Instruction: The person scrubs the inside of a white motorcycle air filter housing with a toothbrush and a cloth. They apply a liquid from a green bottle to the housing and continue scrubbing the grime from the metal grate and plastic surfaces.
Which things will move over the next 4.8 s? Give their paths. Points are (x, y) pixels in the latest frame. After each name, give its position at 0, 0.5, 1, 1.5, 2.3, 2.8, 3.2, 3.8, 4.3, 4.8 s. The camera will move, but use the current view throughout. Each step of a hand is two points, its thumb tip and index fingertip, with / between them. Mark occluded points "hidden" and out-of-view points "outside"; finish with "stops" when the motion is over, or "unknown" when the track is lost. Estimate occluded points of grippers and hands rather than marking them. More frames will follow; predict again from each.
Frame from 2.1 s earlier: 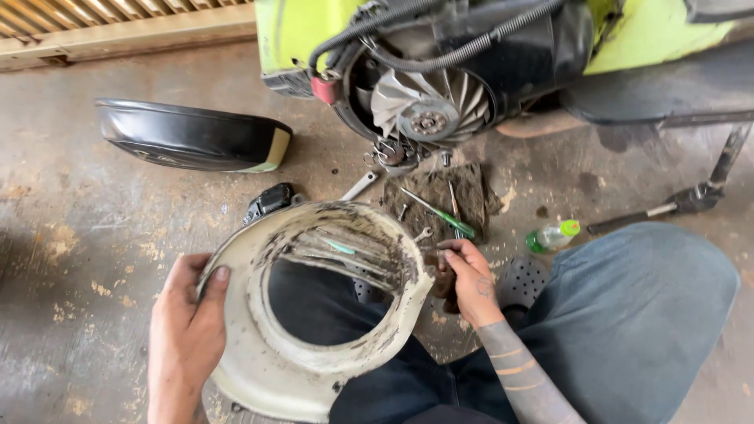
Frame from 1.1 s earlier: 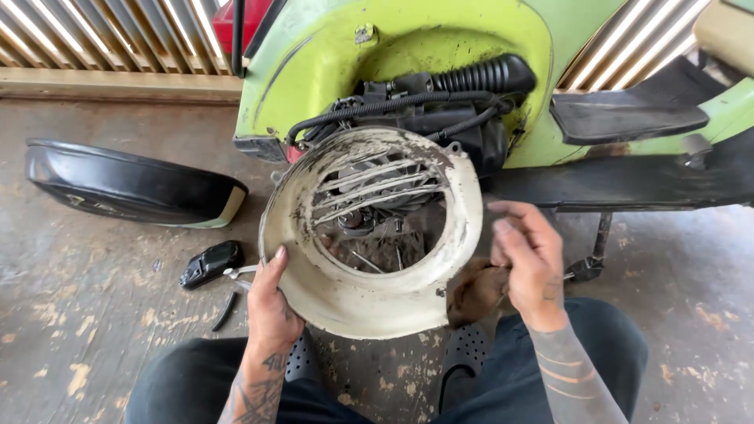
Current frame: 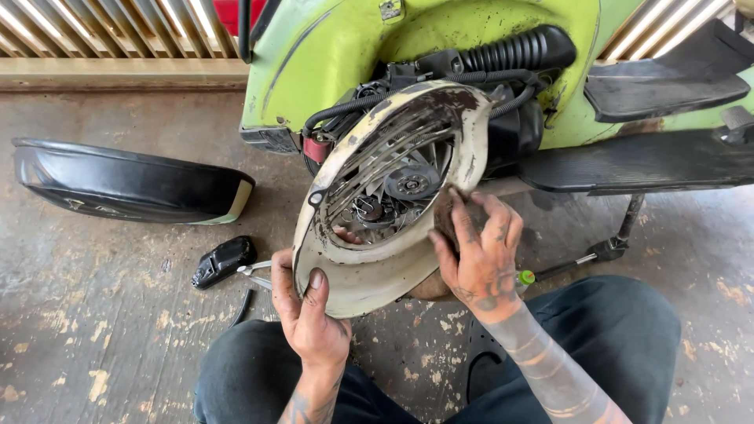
grimy white round housing with grate: (389, 200) (394, 197) (389, 198) (352, 181) (408, 208) (435, 224) (460, 232) (433, 225) (430, 241) (411, 247)
dirty brown cloth: (438, 269) (437, 270) (425, 257) (491, 257) (383, 328) (409, 320) (439, 312) (439, 320) (483, 272) (491, 279)
left hand: (324, 277)/(320, 255) (343, 269)/(337, 247) (333, 284)/(321, 262) (306, 273)/(273, 237) (331, 271)/(338, 247) (360, 268)/(365, 254) (385, 270)/(371, 254) (372, 266)/(359, 247) (427, 308)/(406, 240) (422, 339)/(407, 260)
right hand: (428, 232)/(452, 192) (437, 219)/(434, 208) (428, 248)/(424, 235) (490, 231)/(488, 214) (352, 260)/(345, 243) (382, 236)/(380, 222) (424, 188)/(436, 182) (381, 249)/(386, 244) (523, 256)/(518, 232) (498, 225)/(487, 210)

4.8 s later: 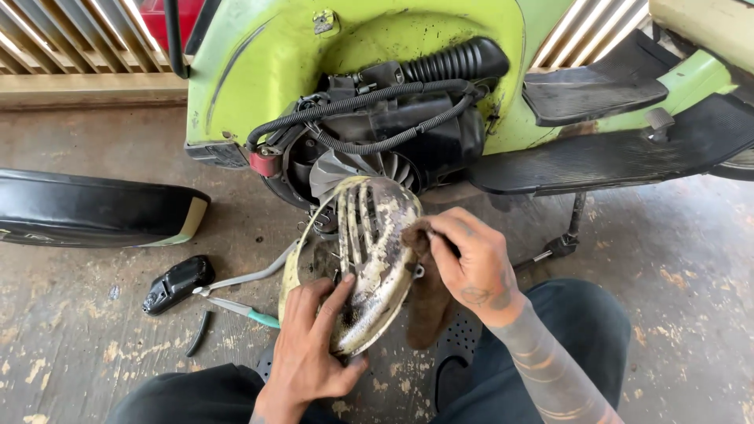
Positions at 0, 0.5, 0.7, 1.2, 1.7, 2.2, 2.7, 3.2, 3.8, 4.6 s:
grimy white round housing with grate: (353, 261) (343, 261) (355, 277) (364, 292) (331, 295) (328, 313) (324, 283) (328, 277) (322, 278) (340, 278)
dirty brown cloth: (428, 292) (409, 282) (408, 289) (407, 323) (402, 298) (398, 341) (426, 268) (409, 325) (433, 262) (430, 282)
left hand: (367, 356)/(349, 275) (360, 355)/(342, 277) (353, 363)/(343, 281) (349, 371)/(354, 288) (349, 363)/(345, 286) (340, 373)/(347, 305) (352, 359)/(338, 288) (342, 380)/(346, 299) (340, 378)/(346, 299) (356, 390)/(377, 323)
right hand: (433, 237)/(421, 222) (417, 279)/(405, 256) (423, 287)/(407, 278) (426, 301)/(410, 287) (412, 300)/(395, 285) (407, 318)/(397, 309) (443, 258)/(434, 253) (418, 295)/(409, 281) (453, 253)/(447, 241) (428, 266)/(425, 260)

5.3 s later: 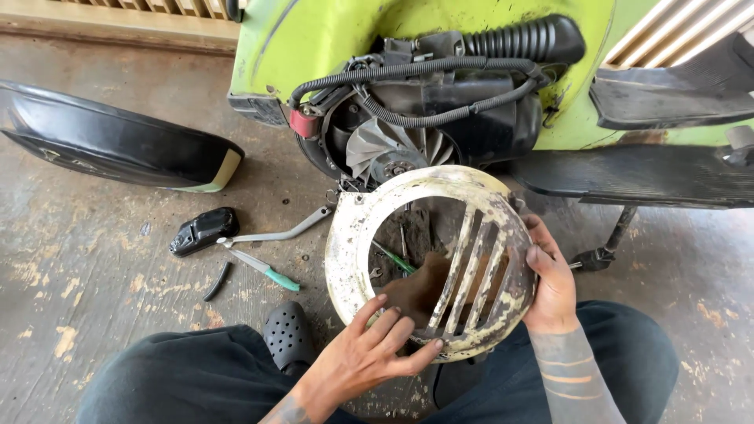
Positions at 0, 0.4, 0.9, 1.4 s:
grimy white round housing with grate: (430, 261) (439, 272) (402, 306) (303, 339)
dirty brown cloth: (434, 289) (474, 302) (464, 315) (463, 291)
left hand: (400, 340)/(439, 340) (387, 296)/(314, 228) (341, 298)/(306, 215) (251, 320)/(213, 202)
right hand: (527, 257)/(523, 221) (507, 302)/(504, 260) (552, 271)/(521, 242) (506, 287)/(505, 256)

